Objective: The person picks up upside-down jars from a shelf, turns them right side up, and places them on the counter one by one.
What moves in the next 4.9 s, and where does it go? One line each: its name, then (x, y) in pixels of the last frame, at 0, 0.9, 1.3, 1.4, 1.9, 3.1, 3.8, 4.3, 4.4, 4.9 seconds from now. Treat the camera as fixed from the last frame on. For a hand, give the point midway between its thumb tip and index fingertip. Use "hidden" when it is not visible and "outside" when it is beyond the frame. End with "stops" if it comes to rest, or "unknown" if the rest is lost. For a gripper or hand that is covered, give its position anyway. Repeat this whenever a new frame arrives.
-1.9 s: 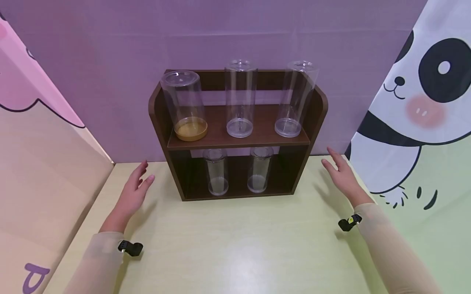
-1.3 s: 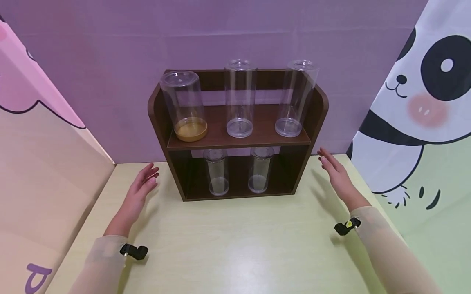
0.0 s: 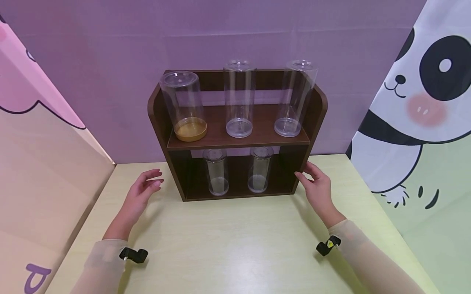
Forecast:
small clear plastic jar: (217, 172) (217, 172) (217, 172) (217, 172) (217, 172) (217, 171) (221, 176) (231, 187) (233, 190) (237, 194)
left hand: (156, 176) (172, 189) (192, 197) (198, 197) (206, 188) (212, 182) (215, 188) (224, 199) (226, 200) (231, 204)

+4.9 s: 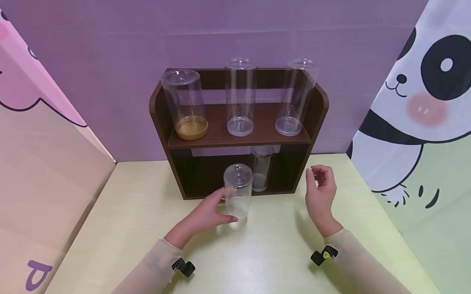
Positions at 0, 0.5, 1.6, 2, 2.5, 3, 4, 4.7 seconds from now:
left hand: (231, 203) (238, 208) (221, 196) (214, 191) (212, 186) (211, 176) (234, 182) (227, 183)
right hand: (297, 167) (242, 179) (260, 182) (261, 187) (261, 189) (253, 202) (237, 212) (236, 211)

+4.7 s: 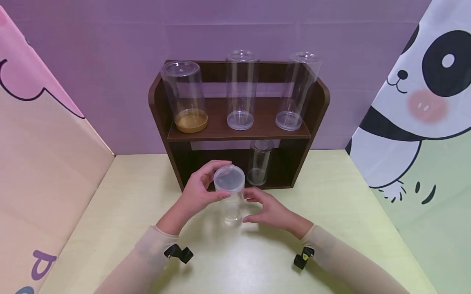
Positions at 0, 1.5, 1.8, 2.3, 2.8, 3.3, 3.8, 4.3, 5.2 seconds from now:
small clear plastic jar: (231, 194) (188, 185) stops
left hand: (226, 177) (179, 169) (179, 171) (179, 171) (178, 171) (164, 156) (158, 129) stops
right hand: (234, 205) (242, 204) (241, 205) (241, 207) (241, 208) (241, 209) (242, 210) (243, 210) (258, 175)

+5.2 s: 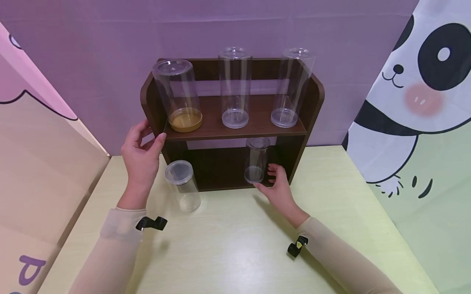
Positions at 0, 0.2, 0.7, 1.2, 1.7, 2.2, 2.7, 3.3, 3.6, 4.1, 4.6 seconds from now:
small clear plastic jar: (256, 161) (256, 161) (256, 160) (256, 161) (255, 168) (250, 177) (244, 185) (241, 189) (240, 191) (236, 195) (235, 195)
left hand: (155, 126) (155, 126) (155, 126) (155, 127) (155, 127) (155, 126) (155, 126) (154, 132) (167, 145) (228, 173) (231, 179)
right hand: (255, 174) (255, 169) (250, 167) (247, 168) (246, 175) (241, 182) (237, 193) (234, 198) (233, 201) (230, 202) (230, 203)

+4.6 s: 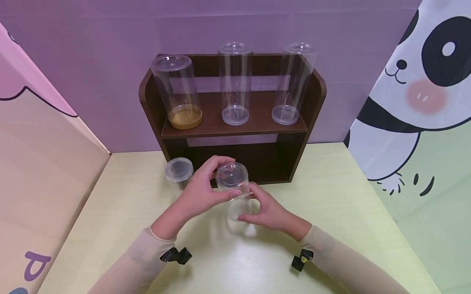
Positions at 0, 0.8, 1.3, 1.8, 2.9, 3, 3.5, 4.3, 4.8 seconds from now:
small clear plastic jar: (235, 193) (240, 191) (247, 189) (247, 188) (249, 183) (248, 184) (245, 189) (243, 188) (240, 185)
left hand: (231, 176) (213, 187) (214, 191) (213, 191) (225, 199) (227, 200) (236, 203) (233, 204) (217, 206)
right hand: (231, 201) (247, 193) (258, 185) (263, 182) (255, 168) (252, 169) (240, 173) (237, 174) (234, 171)

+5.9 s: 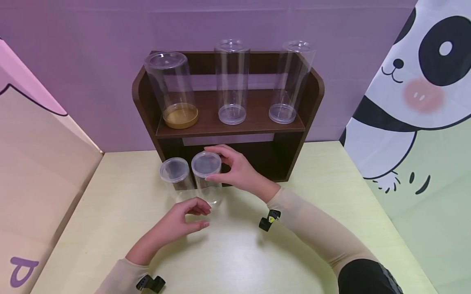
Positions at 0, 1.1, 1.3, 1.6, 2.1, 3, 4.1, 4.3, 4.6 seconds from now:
right hand: (201, 164) (196, 167) (197, 167) (197, 167) (215, 163) (272, 155) (290, 141) stops

